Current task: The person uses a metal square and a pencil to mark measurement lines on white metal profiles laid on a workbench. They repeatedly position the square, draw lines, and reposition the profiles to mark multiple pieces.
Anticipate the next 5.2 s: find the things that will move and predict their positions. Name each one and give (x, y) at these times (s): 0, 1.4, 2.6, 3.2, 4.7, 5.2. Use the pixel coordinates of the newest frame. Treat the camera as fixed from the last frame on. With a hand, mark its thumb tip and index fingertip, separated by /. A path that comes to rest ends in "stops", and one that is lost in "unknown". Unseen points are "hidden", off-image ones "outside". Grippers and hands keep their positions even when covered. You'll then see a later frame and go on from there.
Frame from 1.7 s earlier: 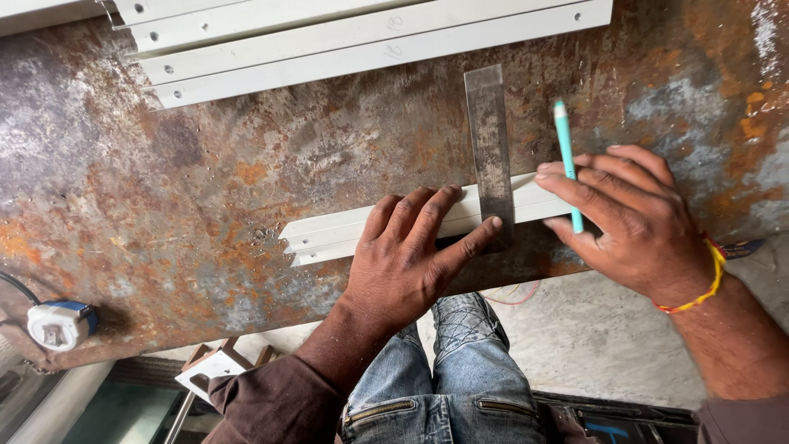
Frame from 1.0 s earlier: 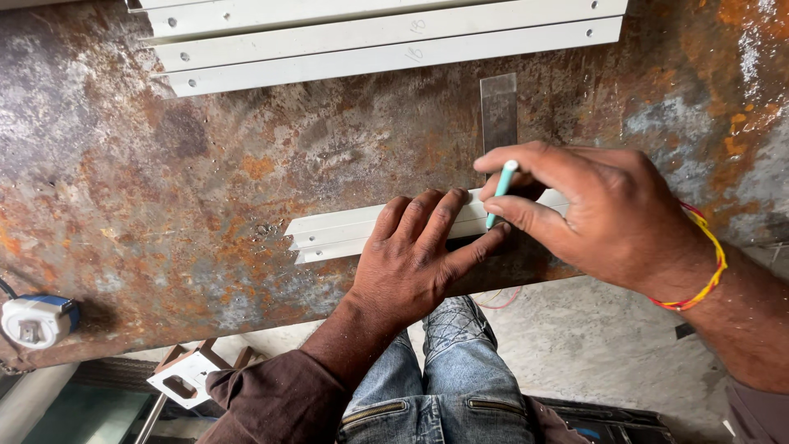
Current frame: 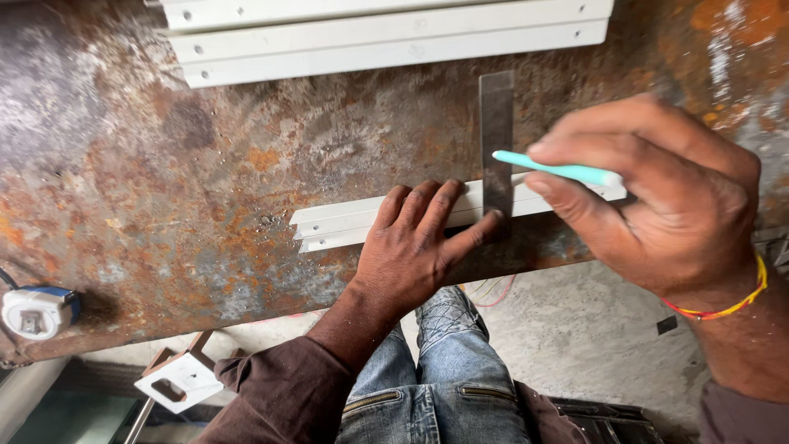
pair of short white metal profiles: (461, 205) outside hidden hidden hidden hidden
metal try square: (497, 148) (254, 127) stops
right hand: (534, 188)/(550, 151) outside unknown

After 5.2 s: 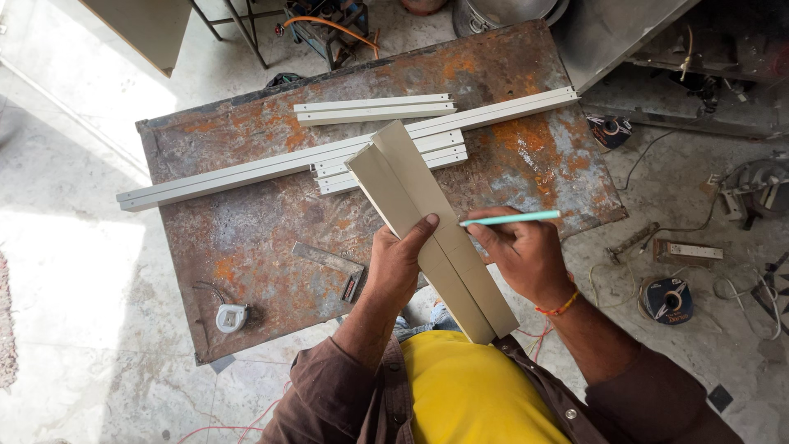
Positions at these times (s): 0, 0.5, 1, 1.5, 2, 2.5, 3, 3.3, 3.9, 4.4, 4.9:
pair of short white metal profiles: (434, 236) (434, 237) (432, 236) (430, 235) (429, 234) (429, 236) (413, 240) (328, 285) (289, 385) (285, 400) (320, 320)
teal pencil: (510, 218) (501, 211) (506, 225) (515, 245) (510, 240) (511, 245) (517, 203) (430, 236) (400, 218) stops
pink pencil: hidden hidden hidden hidden hidden hidden hidden hidden (186, 263) (177, 271) (408, 243)
left hand: (429, 220)/(438, 220) (429, 219)/(436, 218) (424, 216)/(429, 214) (422, 215)/(427, 213) (420, 216)/(425, 212) (420, 216)/(424, 211) (402, 222)/(407, 218) (300, 278)/(308, 267) (265, 388)/(264, 380) (268, 405)/(255, 398) (300, 316)/(305, 303)
right hand: (473, 228)/(471, 217) (470, 228)/(471, 216) (479, 240)/(478, 231) (486, 256)/(486, 245) (487, 256)/(484, 248) (484, 257)/(483, 247) (488, 225)/(483, 217) (430, 260)/(434, 252) (228, 269)/(233, 260) (192, 275)/(199, 274) (421, 243)/(409, 243)

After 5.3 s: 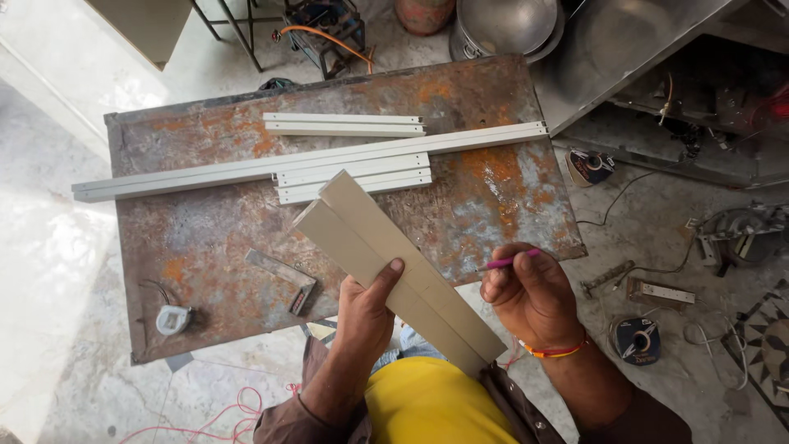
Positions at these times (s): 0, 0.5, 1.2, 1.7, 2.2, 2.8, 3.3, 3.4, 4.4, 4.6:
pair of short white metal profiles: (399, 276) (464, 258) (477, 261) (483, 260) (488, 263) (487, 265) (486, 265) (487, 265) (481, 259) (480, 260)
pink pencil: (509, 260) (545, 257) (544, 245) (548, 249) (545, 251) (543, 252) (543, 259) (539, 251) (543, 265) (547, 271)
left hand: (394, 262)/(402, 258) (463, 250)/(472, 246) (480, 251)/(488, 247) (488, 250)/(495, 248) (491, 252)/(498, 250) (491, 253)/(497, 251) (488, 252)/(494, 248) (488, 251)/(495, 249) (478, 243)/(478, 237) (477, 243)/(477, 237)
right hand: (525, 258)/(500, 254) (542, 262)/(527, 252) (547, 249)/(536, 239) (556, 247)/(541, 239) (551, 252)/(540, 234) (549, 254)/(539, 238) (545, 258)/(538, 244) (544, 254)/(536, 241) (548, 269)/(539, 261) (549, 274)/(541, 263)

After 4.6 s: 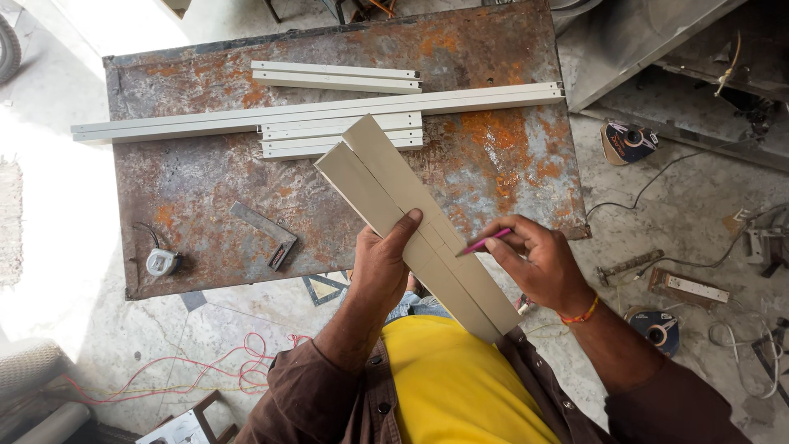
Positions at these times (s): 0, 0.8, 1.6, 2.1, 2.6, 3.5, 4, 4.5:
pair of short white metal profiles: (419, 232) (412, 234) (397, 243) (403, 239) (410, 234) (336, 214) (324, 214) (321, 211)
pink pencil: (485, 242) (511, 227) hidden hidden (500, 228) (387, 209) (374, 200) (371, 201)
left hand: (412, 215)/(418, 209) (401, 215)/(407, 207) (330, 221)/(302, 212) (468, 247)/(445, 240) (385, 206)/(394, 199) (316, 187)/(332, 184) stops
right hand: (490, 244)/(485, 233) (524, 228)/(514, 224) (458, 301)/(464, 260) (447, 222)/(456, 218) (523, 221)/(499, 219) (383, 217)/(377, 207) (364, 207)/(364, 198) (359, 208)/(365, 198)

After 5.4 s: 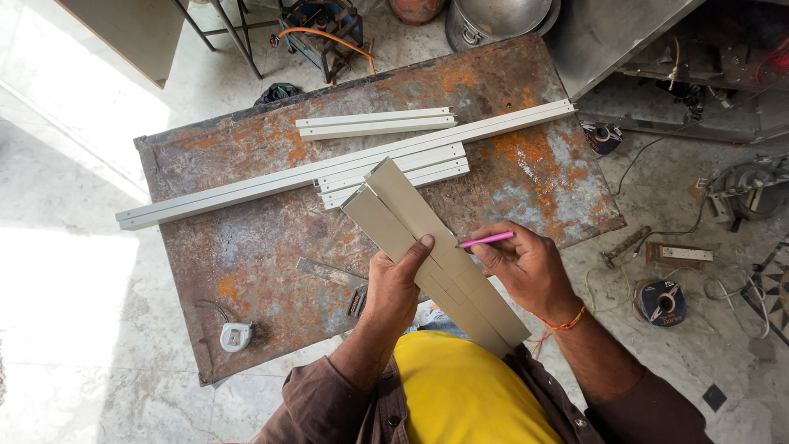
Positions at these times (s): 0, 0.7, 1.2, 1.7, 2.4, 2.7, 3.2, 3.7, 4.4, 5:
pink pencil: (486, 241) (483, 240) (484, 240) (490, 251) (486, 247) (500, 266) (498, 261) (503, 269) (478, 237) (474, 241)
left hand: (425, 241)/(434, 238) (423, 240)/(432, 238) (423, 241)/(431, 237) (421, 239)/(429, 234) (416, 240)/(422, 233) (413, 240)/(418, 233) (414, 238)/(421, 233) (414, 237)/(419, 232) (420, 237)/(427, 233) (422, 236)/(430, 234)
right hand: (478, 249)/(474, 240) (475, 250)/(473, 240) (476, 251)/(475, 239) (483, 259)/(481, 248) (481, 259)/(477, 252) (492, 275)/(488, 267) (494, 274)/(490, 266) (498, 279)/(493, 273) (483, 238)/(475, 235) (477, 241)/(474, 235)

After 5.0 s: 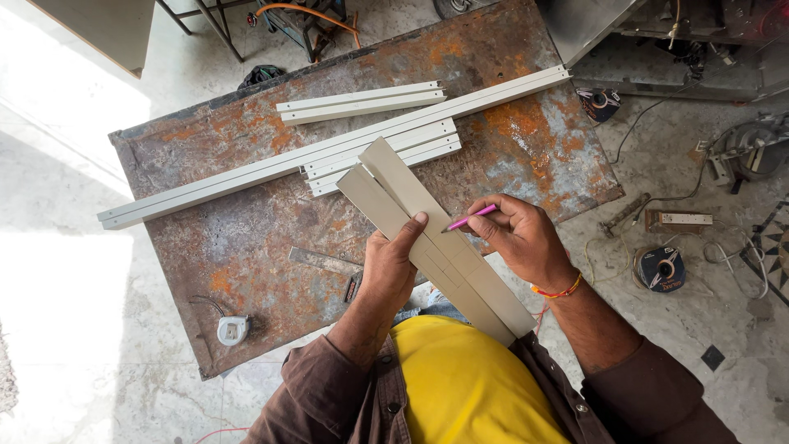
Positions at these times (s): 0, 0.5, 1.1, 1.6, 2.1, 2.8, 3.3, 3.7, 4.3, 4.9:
pair of short white metal profiles: (436, 244) (436, 244) (435, 242) (437, 243) (436, 244) (436, 245) (432, 259) (419, 278) (401, 245) (389, 88)
pink pencil: (471, 220) (469, 218) (476, 227) (491, 243) (489, 241) (503, 235) (480, 253) (463, 266) (447, 231) (414, 73)
left hand: (418, 216)/(426, 214) (418, 217)/(426, 215) (416, 215)/(424, 212) (416, 216)/(424, 213) (415, 217)/(422, 213) (411, 216)/(417, 212) (387, 234)/(399, 227) (359, 253)/(386, 246) (364, 232)/(367, 233) (372, 345)/(352, 343)
right hand: (474, 220)/(471, 214) (471, 220)/(467, 216) (480, 229)/(475, 221) (490, 243)/(486, 238) (492, 247)/(488, 241) (510, 235)/(500, 231) (494, 288)/(490, 259) (483, 302)/(469, 272) (455, 279)/(449, 239) (422, 99)/(416, 77)

